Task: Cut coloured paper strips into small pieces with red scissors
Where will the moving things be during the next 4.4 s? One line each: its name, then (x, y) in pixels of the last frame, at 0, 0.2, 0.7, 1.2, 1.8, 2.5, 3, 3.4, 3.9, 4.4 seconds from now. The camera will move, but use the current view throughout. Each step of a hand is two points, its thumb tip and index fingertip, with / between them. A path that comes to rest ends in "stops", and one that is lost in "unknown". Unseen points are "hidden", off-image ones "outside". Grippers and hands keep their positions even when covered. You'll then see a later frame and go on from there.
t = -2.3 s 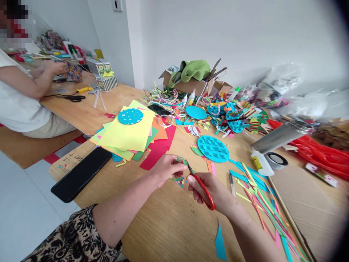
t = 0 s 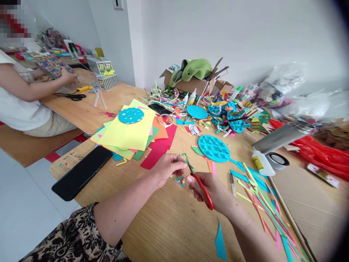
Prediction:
small green paper piece: (183, 158) (183, 159) (184, 160) (186, 160) (186, 161) (187, 163) (187, 164) stops
right hand: (184, 178)/(192, 190) (184, 179)/(192, 191) (185, 181)/(194, 192) (185, 181)/(195, 191) (186, 182)/(194, 192) stops

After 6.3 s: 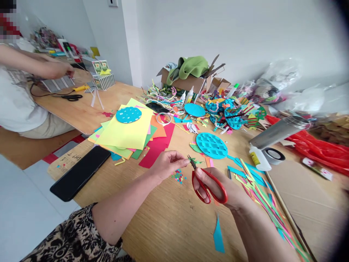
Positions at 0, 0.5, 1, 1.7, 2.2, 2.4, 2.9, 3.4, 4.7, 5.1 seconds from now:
red-handled scissors: (206, 183) (204, 192) (206, 180) (200, 183) (200, 183) (200, 183) (200, 183) (201, 184) (201, 185) (206, 180)
left hand: (191, 160)/(187, 163) (181, 150)/(183, 159) (182, 153)/(180, 151) (188, 160)/(184, 163) stops
right hand: (194, 168)/(196, 190) (187, 187)/(196, 204) (197, 164)/(193, 186) (182, 172)/(188, 186) (182, 175)/(190, 188) (182, 175)/(190, 187) (182, 174)/(191, 187) (183, 176)/(192, 188) (183, 178)/(193, 188) (188, 171)/(197, 184)

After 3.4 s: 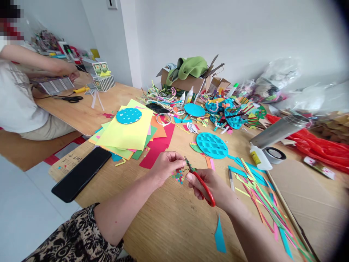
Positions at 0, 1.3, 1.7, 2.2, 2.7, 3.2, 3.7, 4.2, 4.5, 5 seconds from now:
red-handled scissors: (201, 184) (201, 185) (206, 180) (210, 175) (195, 175) (211, 175) (228, 167) (190, 163) (196, 168) outside
green paper trimmings: (194, 166) (194, 166) (194, 166) (194, 166) (186, 171) (190, 164) (203, 162) (194, 158) (200, 169) hidden
left hand: (188, 162)/(185, 164) (188, 162)/(185, 165) (186, 161)/(185, 164) (182, 170)/(177, 174) (176, 168)/(171, 174) (174, 158)/(176, 156) (192, 169)/(192, 165) (185, 155)/(186, 150) (185, 156)/(191, 155) (202, 186)/(213, 175)
right hand: (183, 176)/(192, 188) (183, 178)/(194, 188) (188, 171)/(197, 184) (197, 170)/(200, 173) (193, 171)/(192, 172) (197, 166)/(199, 165) (209, 165)/(210, 162) (187, 159)/(189, 160) (190, 171)/(196, 171) outside

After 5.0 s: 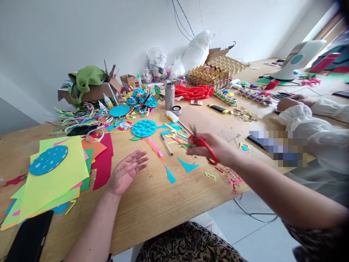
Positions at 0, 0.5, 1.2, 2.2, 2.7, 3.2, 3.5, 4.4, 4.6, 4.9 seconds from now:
red-handled scissors: (203, 146) (252, 155) (230, 186) (194, 193) (202, 177) (166, 178) (145, 181) (148, 189) (140, 190) (137, 187)
short blue paper offcut: (171, 176) (171, 176) (171, 176) (183, 169) (195, 177) (190, 176) (185, 175) stops
long pointed blue paper offcut: (188, 167) (188, 167) (188, 167) (188, 167) (189, 165) (165, 170) stops
left hand: (136, 163)/(140, 151) (135, 161)/(140, 154) (133, 162)/(137, 155) (105, 153)/(110, 150) (123, 162)/(130, 155) (122, 169)/(127, 158) (124, 166)/(126, 157) (84, 167)/(86, 162) (93, 172)/(96, 164) (108, 184)/(112, 174)
right hand: (188, 154)/(192, 149) (242, 153)/(246, 151) (227, 183)/(220, 183) (197, 193)/(188, 195) (200, 174)/(194, 174) (162, 176)/(156, 173) (139, 186)/(141, 177) (142, 190)/(143, 181) (133, 194)/(136, 185) (130, 192)/(131, 181)

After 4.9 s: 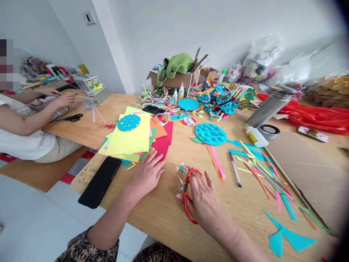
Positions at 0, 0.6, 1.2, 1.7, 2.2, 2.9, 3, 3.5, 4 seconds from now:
red-handled scissors: (189, 194) (185, 183) (173, 171) (177, 170) (187, 164) (187, 163) (178, 166) (151, 166) (148, 169)
left hand: (162, 168)/(167, 162) (163, 166)/(164, 157) (155, 164)/(155, 153) (155, 160)/(153, 152) (161, 164)/(160, 155) (150, 153)/(152, 150) (148, 148)/(149, 144) (144, 144)/(144, 141) (145, 145)/(147, 141)
right hand: (179, 193)/(184, 182) (178, 182)/(181, 174) (166, 168)/(170, 166) (170, 166)/(175, 164) (179, 160)/(182, 157) (178, 157)/(181, 156) (169, 163)/(174, 161) (140, 172)/(148, 159) (142, 166)/(143, 153)

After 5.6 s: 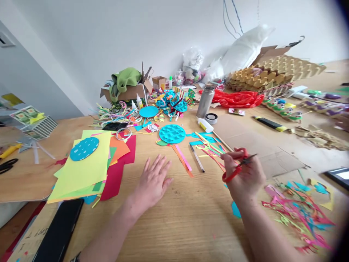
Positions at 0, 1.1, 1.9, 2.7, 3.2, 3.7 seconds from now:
red-handled scissors: (236, 164) (248, 168) (256, 165) (235, 168) (235, 168) (240, 168)
pink paper strip: (184, 158) (189, 163) (189, 164) (189, 165) (188, 161) (176, 147)
left hand: (171, 179)/(171, 163) (204, 193)/(201, 175) (206, 197)/(201, 180) (198, 188)/(196, 171) (192, 181)/(189, 176) (166, 152)/(171, 150)
right hand: (224, 155)/(227, 156) (235, 156)/(236, 161) (244, 153)/(244, 158) (222, 157)/(226, 159) (224, 158)/(226, 159) (227, 157)/(230, 159)

